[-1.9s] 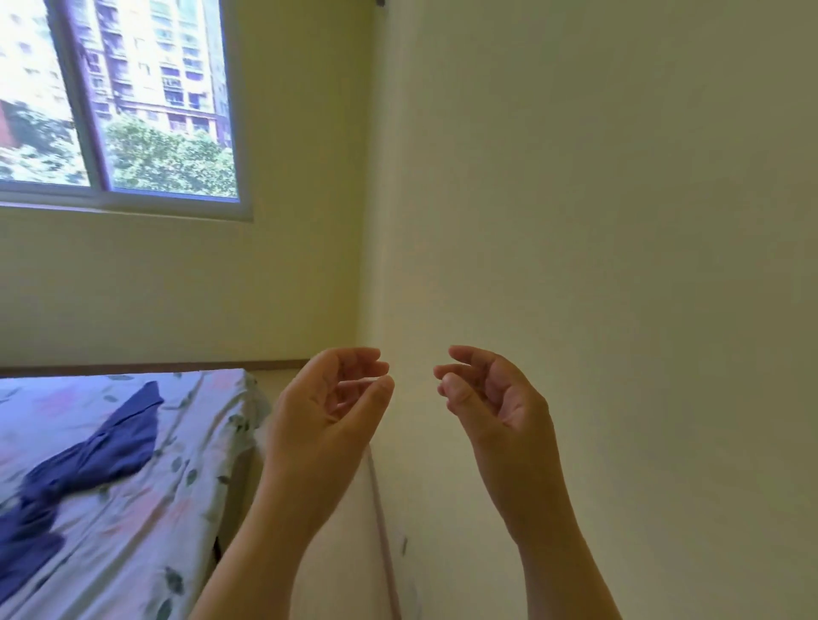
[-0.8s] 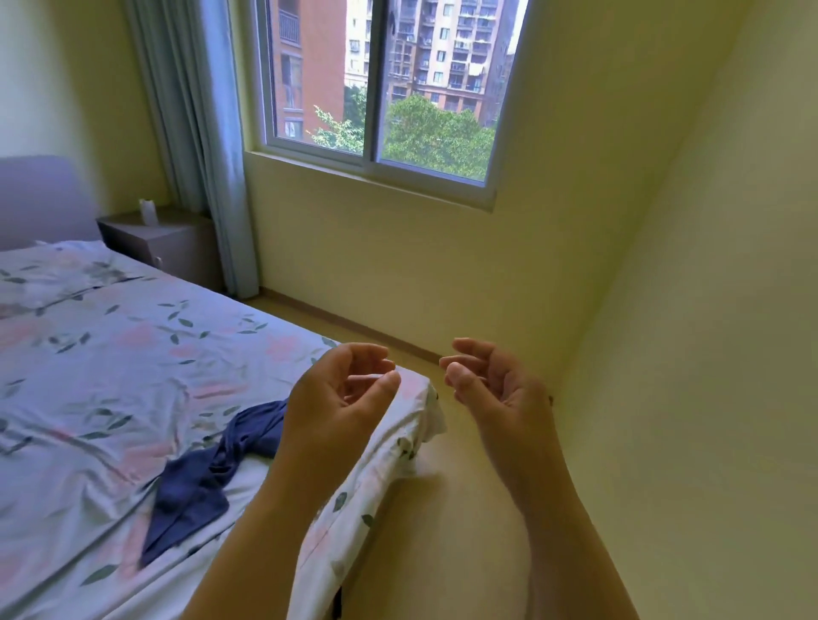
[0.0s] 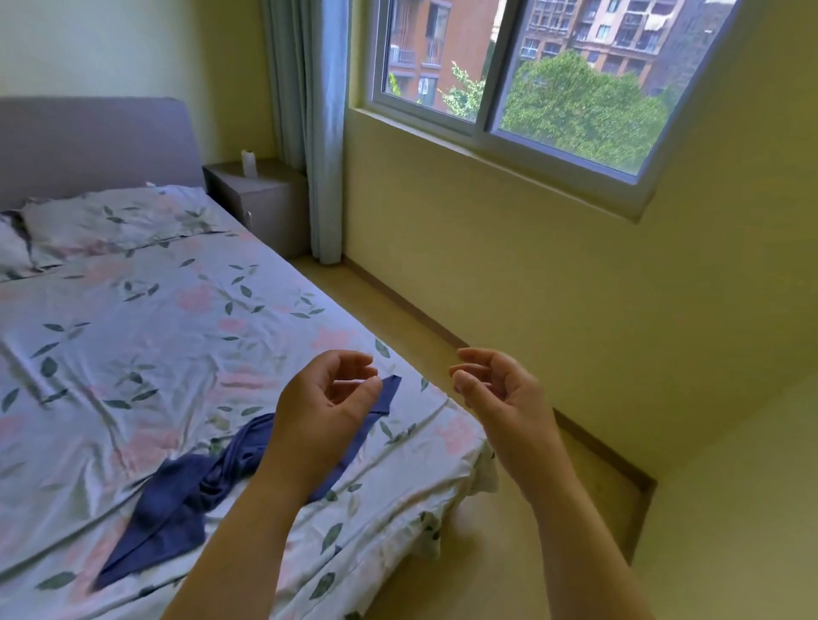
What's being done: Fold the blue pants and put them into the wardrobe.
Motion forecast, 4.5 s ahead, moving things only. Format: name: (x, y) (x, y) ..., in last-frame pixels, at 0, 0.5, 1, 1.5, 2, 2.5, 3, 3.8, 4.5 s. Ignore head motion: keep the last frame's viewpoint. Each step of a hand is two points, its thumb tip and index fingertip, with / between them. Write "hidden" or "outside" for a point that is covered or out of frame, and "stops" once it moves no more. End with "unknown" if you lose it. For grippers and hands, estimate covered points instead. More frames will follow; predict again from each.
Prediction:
dark blue pants: (245, 458) (245, 458) (245, 458) (245, 458) (245, 458) (281, 436) (297, 411) (302, 276) (355, 256)
left hand: (373, 378)/(373, 362) (357, 332)/(355, 320) (328, 388)/(326, 382) (307, 478)/(304, 481) (295, 476)/(282, 484) (282, 446)/(278, 465) (296, 431)/(291, 423) (248, 234)/(248, 224) (297, 200)/(275, 199)
right hand: (457, 375)/(457, 354) (423, 320)/(417, 311) (389, 354)/(382, 352) (348, 421)/(344, 421) (304, 426)/(295, 416) (325, 453)/(330, 452) (344, 421)/(341, 423) (341, 267)/(324, 275) (311, 132)/(306, 134)

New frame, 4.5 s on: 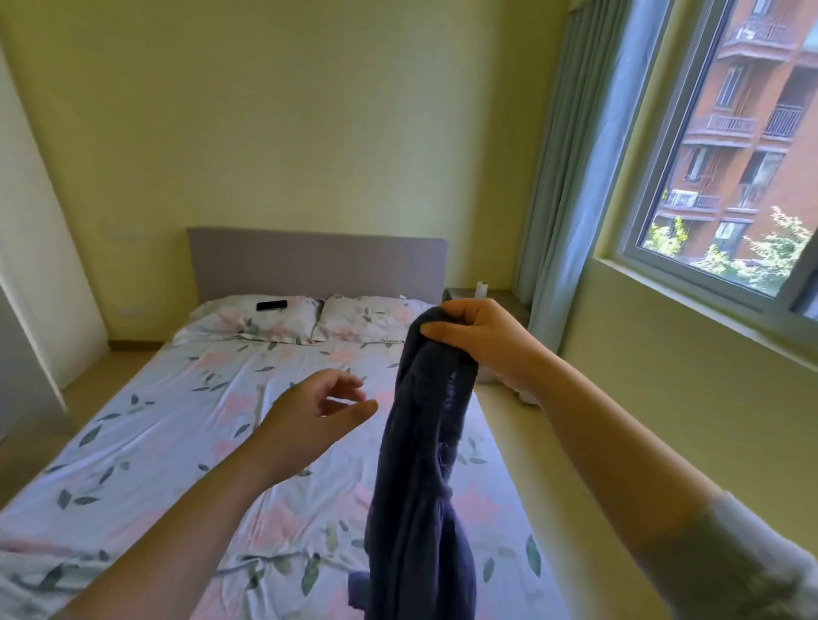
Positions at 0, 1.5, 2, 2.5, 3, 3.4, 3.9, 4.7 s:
dark blue pants: (419, 486) (427, 426) (443, 426) (441, 435) (432, 432) (428, 431) (429, 440) (450, 436)
left hand: (375, 397)/(366, 384) (363, 289)/(377, 291) (380, 273)/(377, 288) (443, 260)/(466, 283) (431, 223)/(459, 259) (440, 281)/(469, 272) (400, 326)/(409, 326) (380, 287)/(376, 309)
right hand: (424, 326)/(417, 327) (596, 220)/(565, 230) (553, 268)/(558, 241) (492, 296)/(483, 284) (467, 299)/(466, 270) (486, 280)/(475, 295) (487, 299)/(496, 295) (566, 273)/(568, 293)

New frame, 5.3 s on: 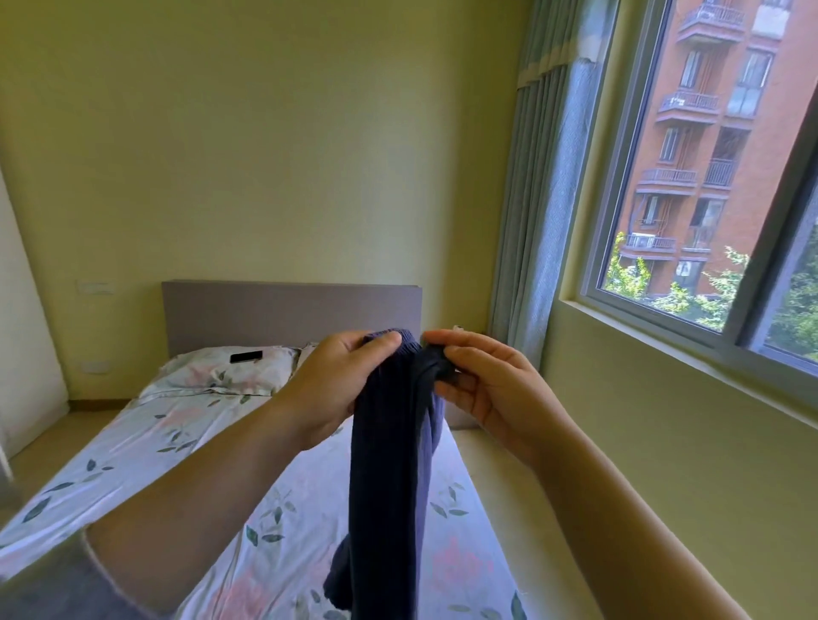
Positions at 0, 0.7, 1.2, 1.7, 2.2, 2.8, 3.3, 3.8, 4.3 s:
dark blue pants: (390, 486) (405, 504) (386, 513) (374, 504) (357, 499) (349, 491) (373, 497) (343, 513) (314, 525)
left hand: (395, 338)/(413, 350) (397, 354)/(430, 369) (385, 357)/(414, 372) (361, 352)/(373, 375) (395, 346)/(395, 353) (331, 372)/(320, 351) (360, 352)/(372, 358) (391, 363)/(393, 357) (341, 356)/(345, 352)
right hand: (448, 356)/(425, 341) (404, 371)/(412, 370) (404, 381)/(411, 378) (435, 369)/(435, 364) (420, 380)/(442, 345) (404, 348)/(393, 355) (396, 354)/(390, 353) (435, 490)/(427, 496) (388, 530)/(385, 555)

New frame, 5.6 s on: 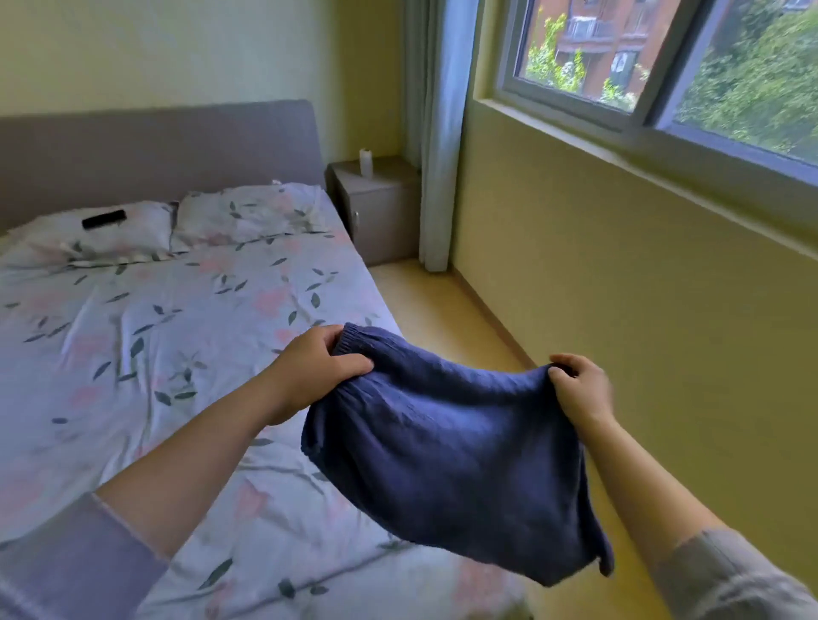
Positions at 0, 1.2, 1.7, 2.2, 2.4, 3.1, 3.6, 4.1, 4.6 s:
dark blue pants: (460, 460) (175, 613) (232, 595) (193, 595) (216, 584) (296, 585) (313, 580) (297, 576) (290, 572)
left hand: (371, 362)/(380, 352) outside outside outside outside/(110, 609) (274, 608)/(276, 608) (351, 566)/(354, 560) (351, 570)/(352, 558) (329, 602)/(317, 603)
right hand: (554, 374)/(548, 360) (193, 538)/(206, 504) outside/(190, 608) outside/(209, 611) outside/(249, 599) (364, 587)/(362, 577) (426, 584)/(434, 574) (422, 606)/(420, 606) (433, 569)/(436, 565)

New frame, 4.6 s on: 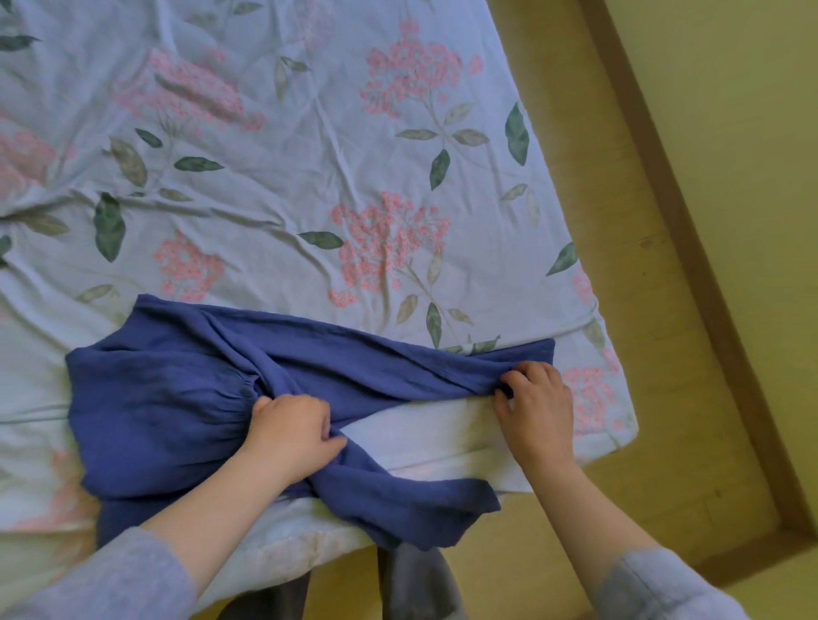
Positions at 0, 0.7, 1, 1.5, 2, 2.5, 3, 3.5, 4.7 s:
dark blue pants: (275, 384) (296, 399) (318, 391) (329, 382) (337, 380) (302, 373) (265, 376) (278, 394) (169, 412)
left hand: (342, 428)/(323, 430) (380, 311)/(374, 320) (381, 282)/(374, 284) (411, 288)/(405, 291) (398, 282)/(397, 272) (326, 458)/(271, 435) (165, 485)/(151, 470) (249, 464)/(227, 419) outside
right hand: (504, 396)/(508, 390) (510, 409)/(509, 400) (522, 393)/(524, 377) (503, 311)/(518, 344) (521, 287)/(528, 289) (385, 475)/(402, 457) (242, 393)/(257, 414) (347, 426)/(351, 445) (122, 403)/(116, 431)

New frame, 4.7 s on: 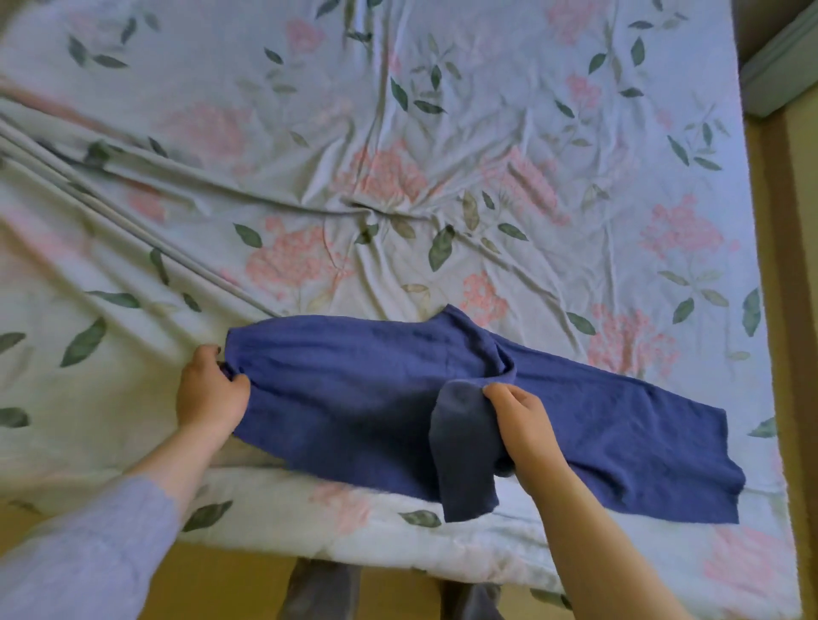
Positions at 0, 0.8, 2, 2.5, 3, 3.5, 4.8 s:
dark blue pants: (467, 403) (449, 392) (454, 409) (455, 412) (450, 400) (451, 401) (590, 462)
left hand: (235, 378)/(223, 364) (411, 477)/(412, 463) (346, 502)/(343, 494) (385, 503)/(384, 502) (462, 519)/(471, 460) (577, 512)/(594, 447) (705, 394)/(698, 384)
right hand: (487, 389)/(481, 407) (495, 479)/(493, 470) (475, 529)/(468, 519) (488, 521)/(489, 526) (522, 462)/(546, 424) (707, 489)/(733, 500) (730, 498)/(732, 514)

